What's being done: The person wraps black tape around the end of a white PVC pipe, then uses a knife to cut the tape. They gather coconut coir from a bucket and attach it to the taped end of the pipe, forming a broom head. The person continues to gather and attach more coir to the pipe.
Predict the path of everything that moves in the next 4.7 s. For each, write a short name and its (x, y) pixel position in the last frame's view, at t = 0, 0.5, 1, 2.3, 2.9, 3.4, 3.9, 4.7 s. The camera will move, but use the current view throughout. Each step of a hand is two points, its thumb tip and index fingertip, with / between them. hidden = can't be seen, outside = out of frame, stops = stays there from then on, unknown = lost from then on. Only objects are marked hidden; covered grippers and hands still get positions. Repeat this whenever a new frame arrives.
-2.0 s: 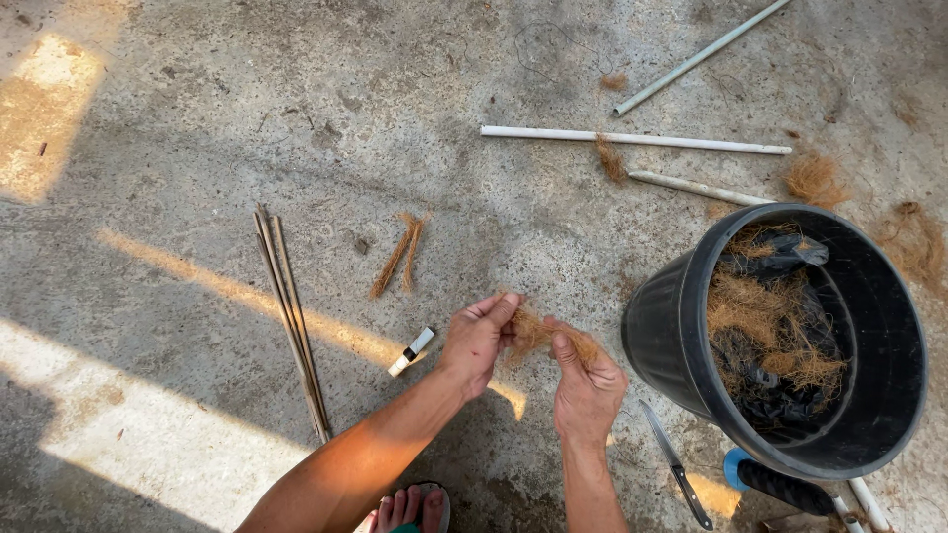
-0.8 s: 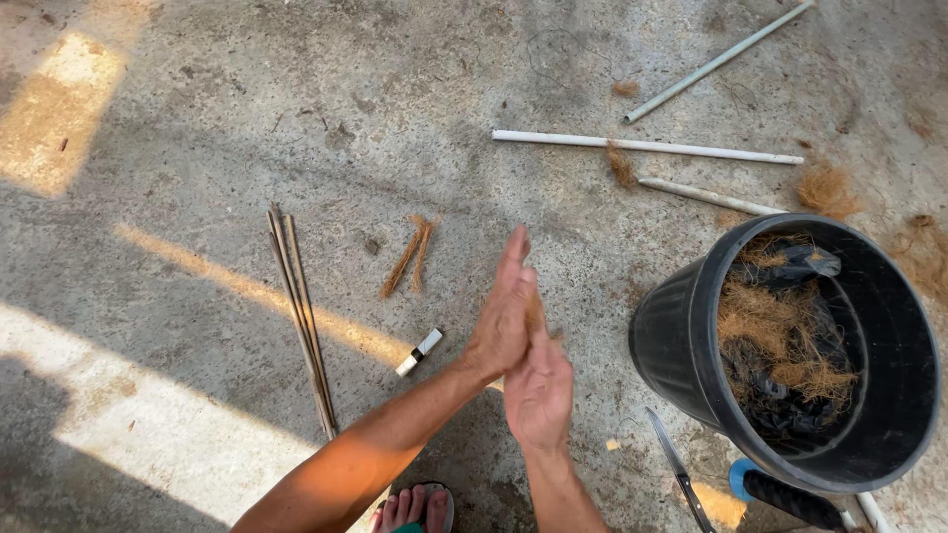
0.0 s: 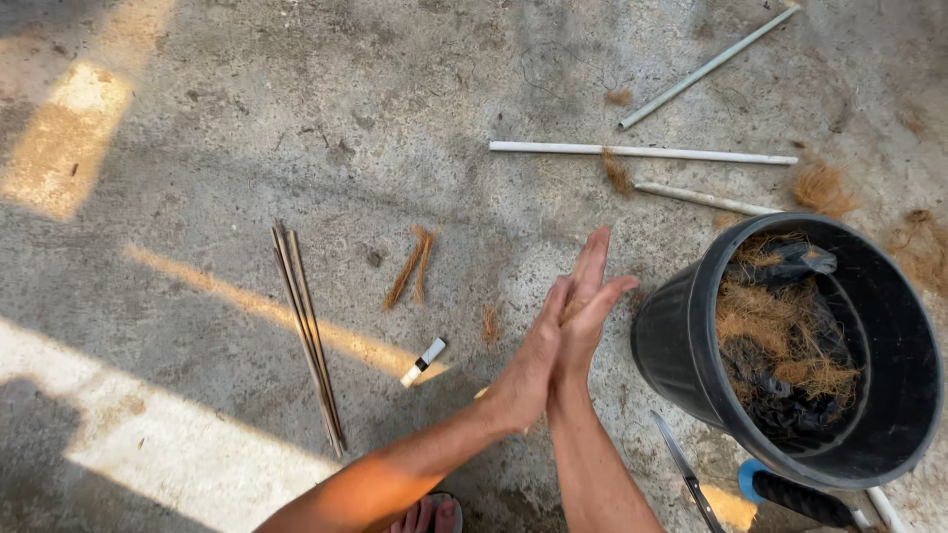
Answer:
rolled coir strand: (569, 311) (542, 314) (515, 317) (550, 279) (568, 324) (559, 317) (546, 308) (529, 313)
left hand: (547, 319)/(554, 272) (498, 272)/(488, 221) (498, 268)/(522, 222) (543, 296)/(547, 280) (541, 324)/(556, 291) (541, 327)/(556, 299) (538, 317)/(543, 292) (568, 328)/(575, 307)
right hand: (635, 284)/(605, 226) (533, 325)/(515, 291) (534, 339)/(519, 284) (552, 286)/(544, 267) (623, 305)/(592, 248) (622, 292)/(602, 240) (556, 306)/(541, 288) (648, 277)/(606, 232)

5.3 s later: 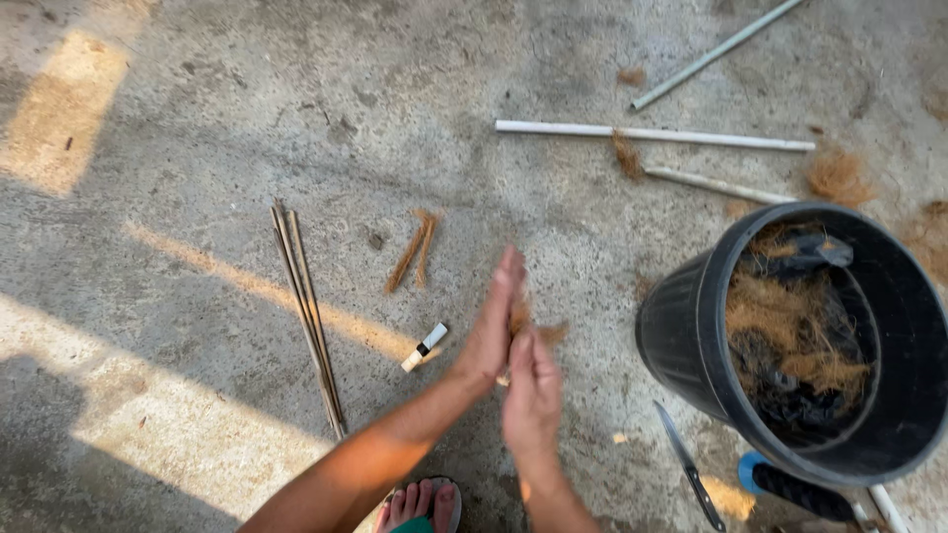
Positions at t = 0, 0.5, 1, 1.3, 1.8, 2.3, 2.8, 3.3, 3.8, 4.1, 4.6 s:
rolled coir strand: (520, 315) (557, 291) (447, 222) stops
coir tuft rolled into a strand: (552, 333) (552, 333) (552, 333) (552, 333) (585, 312) (587, 307) (562, 320) (555, 320) (579, 309) (580, 316) (591, 314)
small coir wisp: (494, 306) (494, 306) (494, 306) (502, 307) (515, 310) hidden hidden hidden hidden hidden hidden
left hand: (502, 277)/(511, 248) (550, 339)/(559, 328) (449, 262)/(419, 221) (501, 316)/(492, 285) (506, 327)/(516, 307) (574, 324)/(573, 321) (541, 314)/(542, 308) (541, 311)/(539, 286) (558, 337)/(550, 328) (552, 352)/(547, 350) (542, 355)/(540, 349)
right hand: (525, 347)/(521, 313) (611, 283)/(605, 256) (556, 302)/(561, 296) (544, 325)/(580, 327) (583, 319)/(588, 302) (588, 318)/(592, 306) (578, 339)/(577, 321) (543, 342)/(564, 295) (584, 306)/(581, 296) (611, 304)/(588, 298) (629, 303)/(608, 295)

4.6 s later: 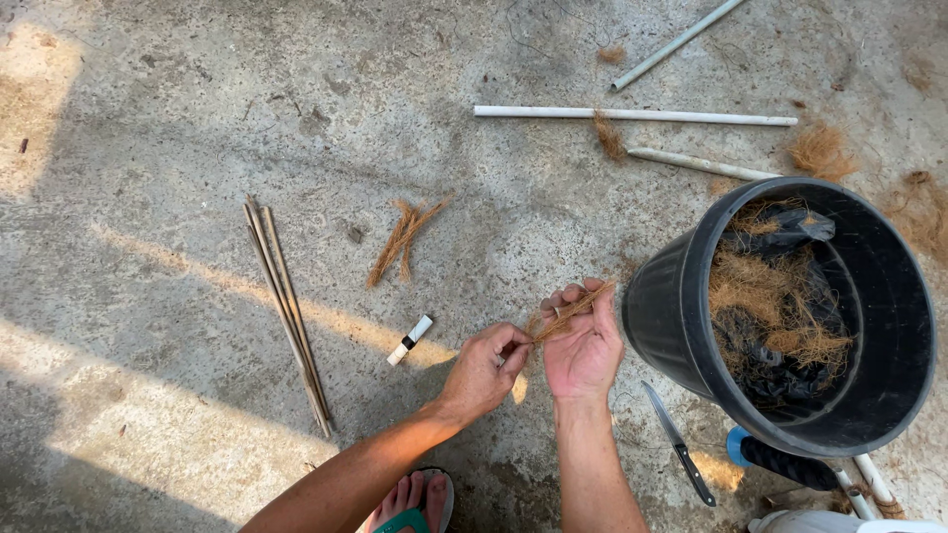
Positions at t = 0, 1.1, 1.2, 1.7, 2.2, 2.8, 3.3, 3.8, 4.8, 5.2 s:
coir tuft rolled into a strand: (570, 311) (579, 313) (578, 312) (575, 305) (572, 299) (513, 287) (582, 308) (544, 272) (529, 286) (545, 270)
left hand: (527, 350)/(525, 344) (557, 331)/(568, 266) (547, 302)/(560, 251) (542, 290)/(552, 240) (564, 320)/(572, 292) (487, 255)/(500, 224) (554, 345)/(559, 299) (524, 291)/(535, 276) (509, 313)/(536, 265) (535, 315)/(541, 300)
right hand: (613, 293)/(591, 286) (624, 301)/(588, 236) (607, 312)/(583, 245) (613, 305)/(575, 235) (660, 262)/(629, 198) (511, 313)/(510, 293) (642, 277)/(608, 219) (519, 313)/(520, 286) (590, 303)/(567, 251) (627, 272)/(582, 233)

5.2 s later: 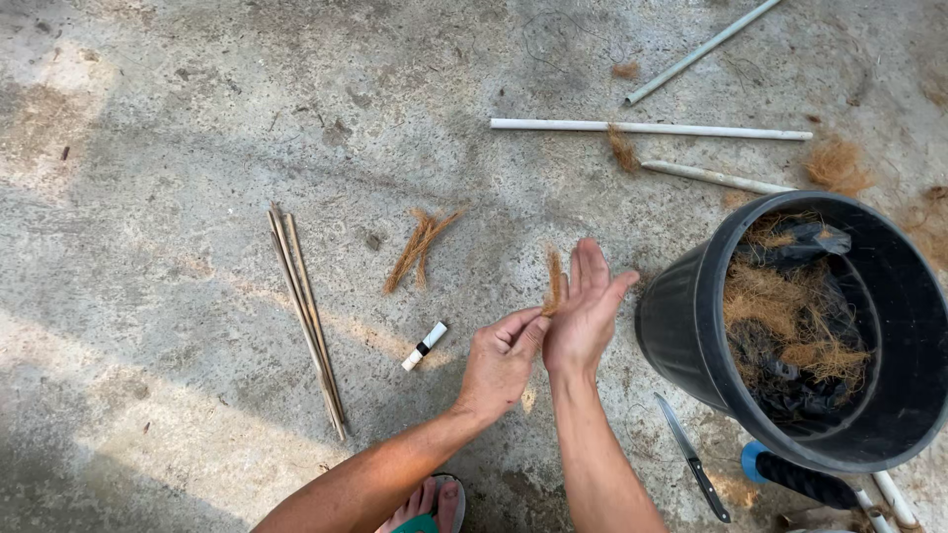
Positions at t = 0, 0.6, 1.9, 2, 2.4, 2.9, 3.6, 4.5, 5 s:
coir tuft rolled into a strand: (554, 281) (539, 347) (413, 233) stops
small coir tuft: hidden hidden (540, 314) (543, 313) (556, 313) (510, 290) (505, 215) (505, 218) (487, 200)
elongated brown coir clump: (624, 150) (624, 150) (624, 150) (624, 150) (624, 150) (624, 150) (594, 117) (602, 54) (542, 152)
small fluffy coir clump: (625, 71) (625, 71) (625, 71) (625, 71) (625, 71) (625, 71) (625, 71) (605, 58) (553, 162)
left hand: (545, 324)/(551, 310) (523, 299)/(518, 240) (543, 333)/(538, 311) (540, 329)/(539, 321) (542, 329)/(543, 327) (511, 301)/(518, 292) (494, 225)/(492, 212) (495, 226)/(493, 215) (481, 201)/(482, 196)
right hand: (636, 283)/(591, 245) (573, 352)/(530, 291) (554, 316)/(555, 305) (561, 314)/(563, 307) (579, 310)/(576, 303) (555, 276)/(553, 262) (594, 140)/(616, 117) (596, 52)/(604, 62) (551, 159)/(550, 157)

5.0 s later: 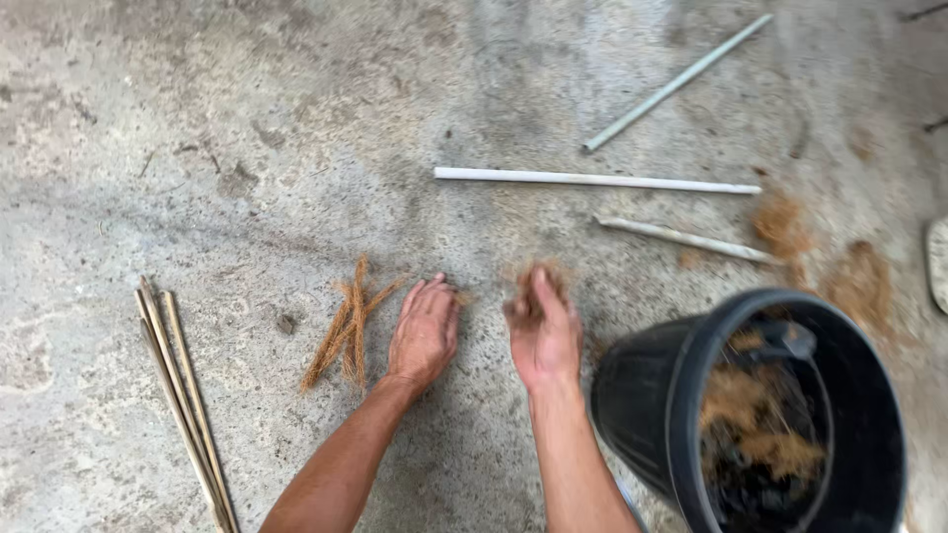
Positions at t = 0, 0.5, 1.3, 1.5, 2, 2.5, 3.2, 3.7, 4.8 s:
small coir tuft: (462, 299) (492, 414) (548, 500) (594, 504) (547, 484) (497, 507) (489, 508) (485, 507) (499, 499)
elongated brown coir clump: (533, 292) (585, 490) outside outside outside outside outside outside outside
left hand: (454, 302)/(456, 293) (527, 420)/(512, 421) outside/(551, 513) outside/(607, 513) (596, 498)/(578, 477) (546, 514)/(533, 504) (540, 509)/(523, 502) (533, 507)/(523, 497) (541, 505)/(539, 495)
right hand: (541, 276)/(540, 271) (546, 448)/(533, 449) outside/(624, 501) (635, 527)/(622, 496) outside/(612, 521) outside outside outside outside

